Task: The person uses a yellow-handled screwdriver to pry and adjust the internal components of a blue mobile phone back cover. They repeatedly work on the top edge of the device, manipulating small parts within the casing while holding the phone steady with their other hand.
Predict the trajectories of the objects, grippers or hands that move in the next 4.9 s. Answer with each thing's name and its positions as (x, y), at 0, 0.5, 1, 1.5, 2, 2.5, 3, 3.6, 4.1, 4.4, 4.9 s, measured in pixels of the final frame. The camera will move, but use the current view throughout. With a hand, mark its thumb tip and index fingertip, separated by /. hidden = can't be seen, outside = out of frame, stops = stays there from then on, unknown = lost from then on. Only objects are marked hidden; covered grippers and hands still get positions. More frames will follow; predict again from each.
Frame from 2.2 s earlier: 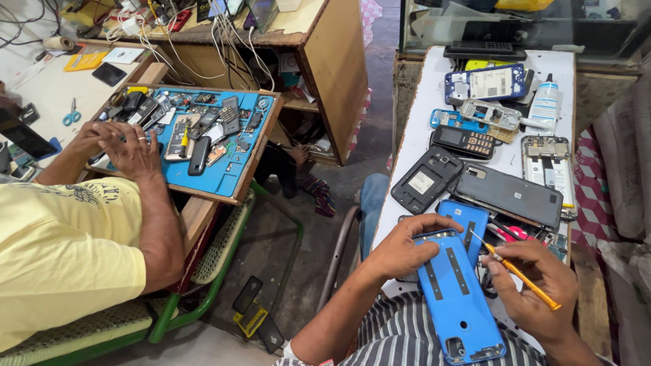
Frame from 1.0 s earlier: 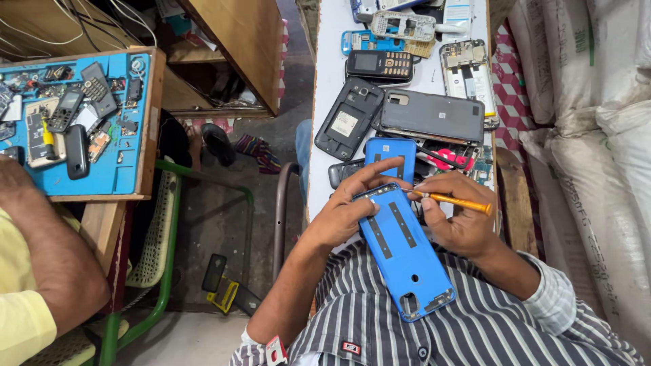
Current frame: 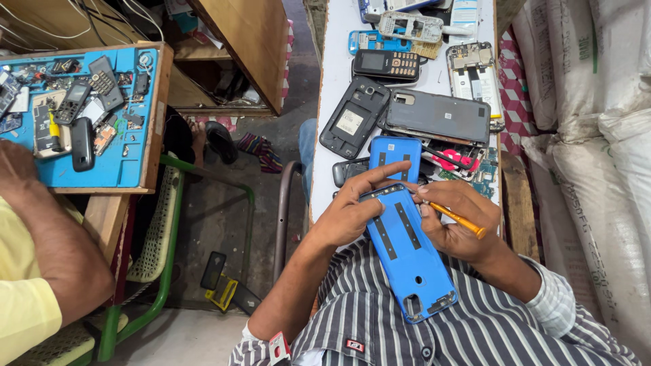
blue phone back cover: (408, 253) (408, 249) (407, 246) (406, 241) (407, 237) (408, 235) (405, 234) (404, 233) stops
yellow-handled screwdriver: (450, 213) (451, 208) (454, 206) (463, 195) (463, 191) (460, 196) (461, 205) (458, 209) (459, 206) (458, 209) (464, 210)
left hand: (381, 208)/(409, 165) (382, 206)/(410, 159) (381, 205)/(411, 155) (384, 201)/(415, 147) (385, 197)/(418, 154) (383, 193)/(411, 160) (384, 190)/(406, 165) (393, 183)/(406, 163) (406, 178)/(407, 168) (408, 176)/(409, 166) (401, 176)/(406, 162)
right hand: (425, 202)/(424, 190) (426, 199)/(427, 187) (430, 196)/(432, 184) (439, 191)/(438, 179) (438, 188)/(439, 172) (437, 190)/(437, 179) (439, 193)/(440, 184) (438, 196)/(443, 182) (436, 193)/(438, 183) (435, 193)/(438, 184) (445, 198)/(448, 187)

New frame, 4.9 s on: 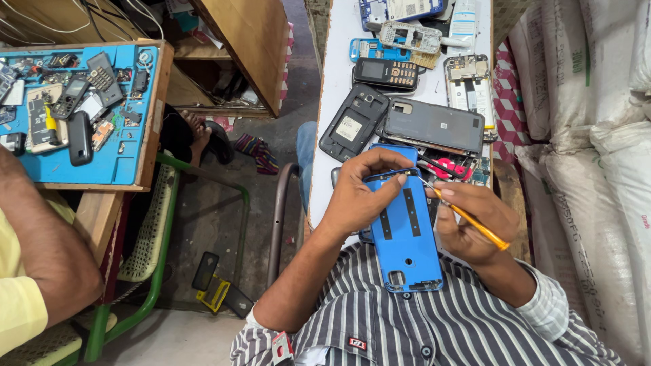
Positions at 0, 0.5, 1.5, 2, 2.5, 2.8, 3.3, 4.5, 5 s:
blue phone back cover: (404, 231) (396, 220) (390, 183) (392, 195) (391, 213) (395, 217) stops
yellow-handled screwdriver: (464, 213) (435, 223) (426, 233) (422, 228) (423, 226) (427, 224) stops
left hand: (403, 179)/(408, 166) (405, 174)/(407, 156) (408, 190)/(402, 185) (404, 182)/(400, 176) (397, 177)/(391, 171) (399, 173)/(396, 168) (396, 171)/(389, 167) (413, 177)/(398, 170) (407, 170)/(400, 160)
right hand: (446, 202)/(449, 191) (402, 221)/(399, 215) (401, 230)/(409, 207) (397, 217)/(405, 206) (391, 213)/(397, 206) (398, 214)/(397, 204) (396, 211)/(394, 205) (399, 210)/(403, 207) (398, 209)/(403, 206)

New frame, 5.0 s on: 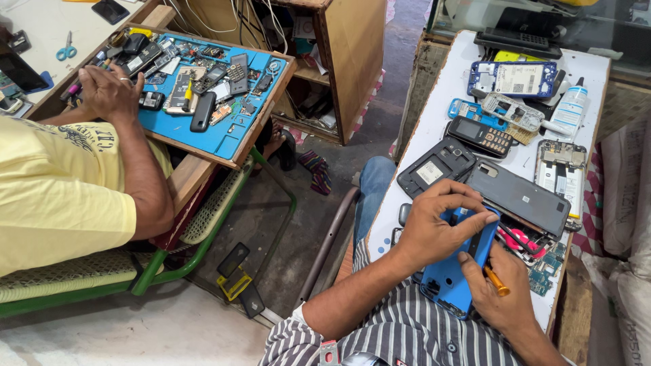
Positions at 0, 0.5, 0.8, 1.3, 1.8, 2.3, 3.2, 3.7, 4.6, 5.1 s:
blue phone back cover: (458, 262) (459, 265) (459, 265) (459, 264) (459, 264) (464, 260) (463, 259) (472, 259) (478, 264) (474, 269)
yellow-handled screwdriver: (492, 278) (492, 277) (490, 276) (496, 273) (497, 274) (498, 273) (495, 270) (511, 270) (525, 240) (523, 241)
left hand: (490, 221)/(485, 209) (492, 219)/(485, 210) (491, 218)/(483, 210) (489, 216)/(483, 209) (487, 215)/(481, 209) (490, 214)/(484, 210) (483, 211)/(480, 210) (471, 208)/(469, 186) (483, 238)/(488, 207) (479, 243)/(486, 214)
right hand: (463, 256)/(468, 255) (465, 255)/(469, 251) (465, 253)/(469, 251) (471, 250)/(470, 249) (471, 250)/(466, 246) (473, 252)/(467, 248) (469, 251)/(463, 243) (478, 256)/(461, 244) (490, 230)/(503, 221) (496, 225)/(501, 230)

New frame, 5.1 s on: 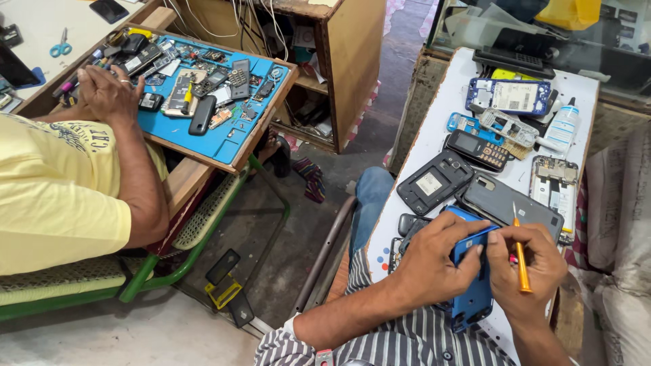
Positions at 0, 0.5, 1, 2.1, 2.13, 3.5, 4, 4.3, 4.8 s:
yellow-handled screwdriver: (520, 250) (513, 247) (516, 248) (519, 248) (519, 248) (511, 239) (515, 240) stops
left hand: (478, 251)/(485, 223) (477, 241)/(487, 219) (474, 241)/(483, 218) (482, 245)/(493, 224) (482, 245)/(492, 224) (472, 237)/(480, 214) stops
right hand: (493, 234)/(498, 238) (487, 234)/(499, 231) (490, 233)/(501, 224) (494, 236)/(502, 235) (493, 236)/(501, 234) (493, 224)/(493, 222) stops

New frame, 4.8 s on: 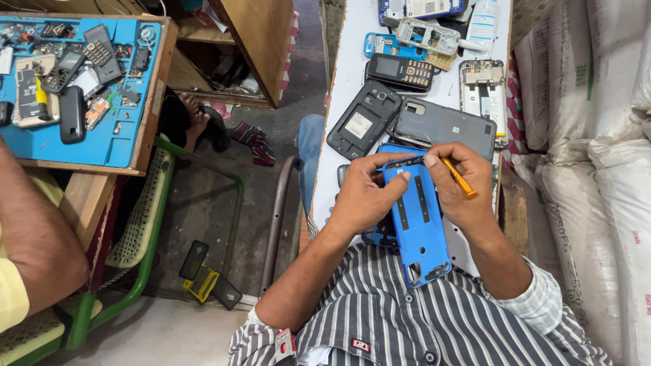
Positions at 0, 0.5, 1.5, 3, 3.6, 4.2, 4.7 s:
right hand: (429, 157)/(425, 158) (424, 161)/(425, 158) (427, 159)/(425, 160) (417, 169)/(423, 165) (430, 165)/(434, 150) (419, 168)/(426, 161) (417, 170)/(424, 165)

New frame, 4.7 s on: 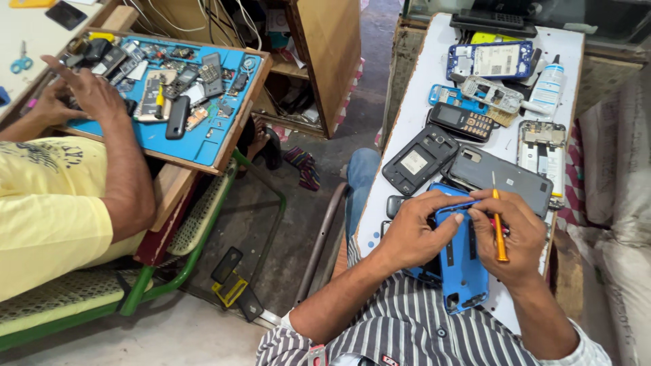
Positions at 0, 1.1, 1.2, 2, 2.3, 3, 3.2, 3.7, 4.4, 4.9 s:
left hand: (461, 218)/(470, 198) (453, 206)/(461, 193) (451, 206)/(458, 192) (457, 211)/(465, 197) (459, 209)/(465, 196) (461, 213)/(464, 197) (461, 211)/(464, 195) (461, 211)/(466, 196) (459, 211)/(465, 195) (455, 209)/(461, 196)
right hand: (470, 208)/(479, 203) (482, 198)/(482, 194) (489, 199)/(485, 192) (472, 203)/(474, 202) (473, 201)/(475, 198) (469, 206)/(480, 197) (469, 206)/(480, 198) (469, 204)/(476, 202) (467, 202)/(477, 200) (472, 209)/(477, 197)

